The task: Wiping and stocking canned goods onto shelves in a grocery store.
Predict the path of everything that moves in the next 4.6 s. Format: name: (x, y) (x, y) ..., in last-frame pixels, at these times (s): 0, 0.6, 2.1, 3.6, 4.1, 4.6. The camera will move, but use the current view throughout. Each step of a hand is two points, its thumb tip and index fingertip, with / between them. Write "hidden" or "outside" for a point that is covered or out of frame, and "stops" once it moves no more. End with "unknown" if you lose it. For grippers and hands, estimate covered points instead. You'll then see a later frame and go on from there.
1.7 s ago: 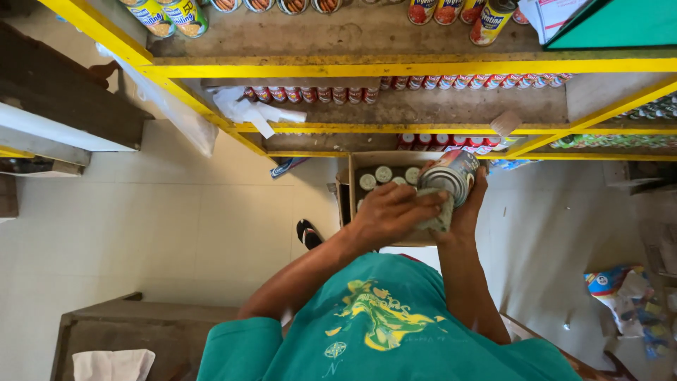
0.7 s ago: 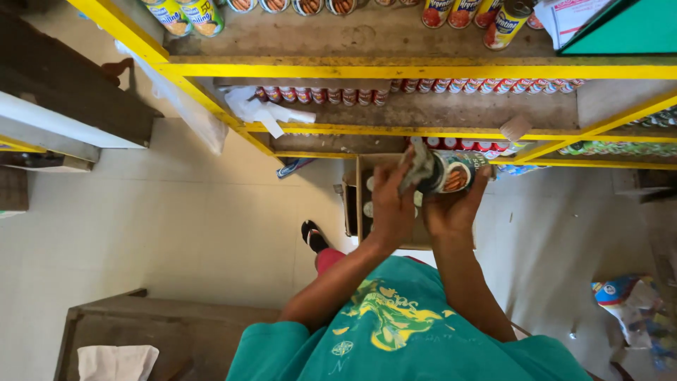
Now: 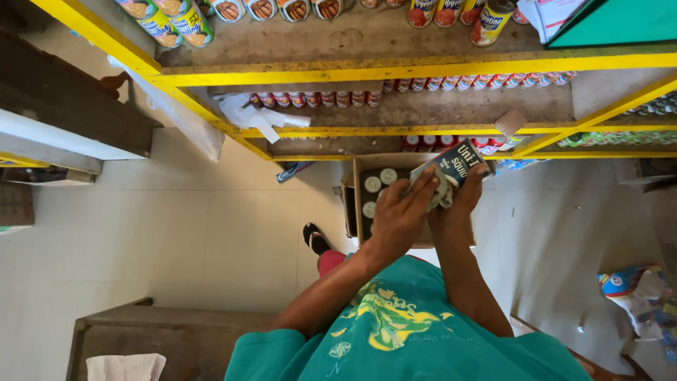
Uni-Pak squid can: (451, 168) (443, 188) (429, 187) (421, 192) (436, 193) (447, 186)
grey-green wiping cloth: (437, 188) (404, 198) (394, 204) (390, 184) (427, 184) (412, 191)
left hand: (428, 195)/(440, 176) (413, 179)/(411, 198) (395, 192)/(399, 215) (395, 180)/(403, 200) (413, 200)/(427, 166) (415, 202)/(416, 196)
right hand: (492, 169)/(465, 160) (491, 173)/(465, 155) (467, 163)/(432, 158) (447, 166)/(437, 166) (459, 169)/(434, 171) (493, 171)/(459, 159)

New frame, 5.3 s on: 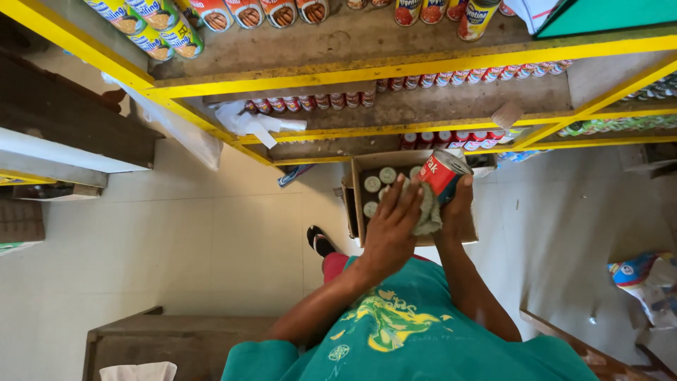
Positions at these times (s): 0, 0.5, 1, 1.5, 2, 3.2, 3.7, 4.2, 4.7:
Uni-Pak squid can: (441, 178) (430, 190) (423, 184) (434, 183) (438, 189) (424, 194) (431, 175) (440, 182) (446, 178)
grey-green wiping cloth: (424, 210) (400, 182) (409, 189) (418, 183) (404, 191) (393, 188) (417, 174) (423, 155) (396, 193)
left hand: (409, 222)/(425, 189) (415, 177)/(416, 191) (410, 210)/(396, 166) (418, 203)/(412, 167) (414, 183)/(408, 209) (399, 181)/(407, 185) (419, 194)/(409, 162) (434, 166)/(421, 144) (390, 189)/(398, 203)
right hand: (471, 172)/(452, 165) (473, 168)/(442, 162) (436, 168)/(435, 155) (431, 186)/(441, 161) (479, 176)/(459, 159) (446, 170)/(439, 150) (432, 165)/(426, 158) (460, 173)/(451, 158) (486, 171)/(466, 147)

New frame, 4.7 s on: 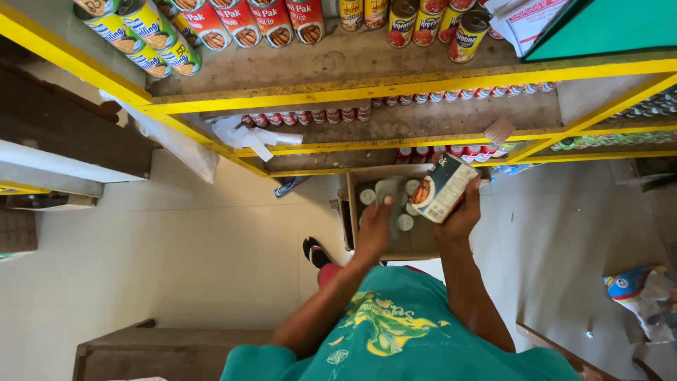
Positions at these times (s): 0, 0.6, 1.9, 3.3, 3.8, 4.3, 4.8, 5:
Uni-Pak squid can: (443, 187) (431, 196) (401, 208) (420, 172) (427, 184) (418, 184) (429, 177) (425, 183)
grey-green wiping cloth: (394, 201) (407, 178) (373, 201) (392, 172) (396, 175) (390, 176) (404, 180) (400, 167)
left hand: (388, 197)/(395, 212) (409, 186)/(419, 184) (394, 207)/(393, 201) (397, 183)/(401, 171) (403, 178)/(404, 180) (398, 175)/(403, 159) (403, 188)/(400, 159) (407, 178)/(406, 149)
right hand: (482, 181)/(462, 157) (464, 189)/(449, 169) outside (402, 185)/(443, 146) (456, 175)/(435, 165) (425, 185)/(436, 142) (432, 183)/(452, 146) (422, 186)/(450, 149)

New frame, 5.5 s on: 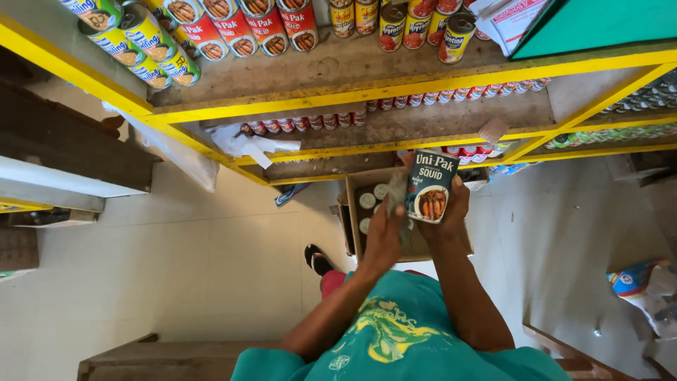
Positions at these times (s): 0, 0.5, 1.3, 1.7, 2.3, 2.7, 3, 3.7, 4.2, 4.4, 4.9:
Uni-Pak squid can: (431, 186) (426, 191) (444, 193) (441, 192) (421, 209) (439, 181) (438, 179) (438, 196) (435, 192) (422, 192) (422, 198)
grey-green wiping cloth: (397, 193) (402, 178) (406, 194) (408, 195) (392, 189) (407, 199) (438, 216) (417, 168) (400, 195) (393, 192) (394, 189)
left hand: (405, 206)/(408, 186) (404, 189)/(388, 150) (417, 199)/(418, 191) (417, 211)/(414, 188) (396, 195)/(411, 197) (411, 213)/(403, 178) (442, 230)/(430, 191) (420, 186)/(414, 156) (405, 207)/(405, 187) (400, 206)/(388, 180) (398, 200)/(395, 169)
right hand: (457, 181)/(426, 156) (418, 201)/(443, 162) (472, 196)/(463, 159) (467, 184)/(446, 157) (416, 216)/(420, 175) (417, 201)/(451, 165) (447, 189)/(441, 158) (472, 201)/(453, 180) (473, 184)/(453, 165) (447, 183)/(430, 171) (429, 194)/(423, 175)

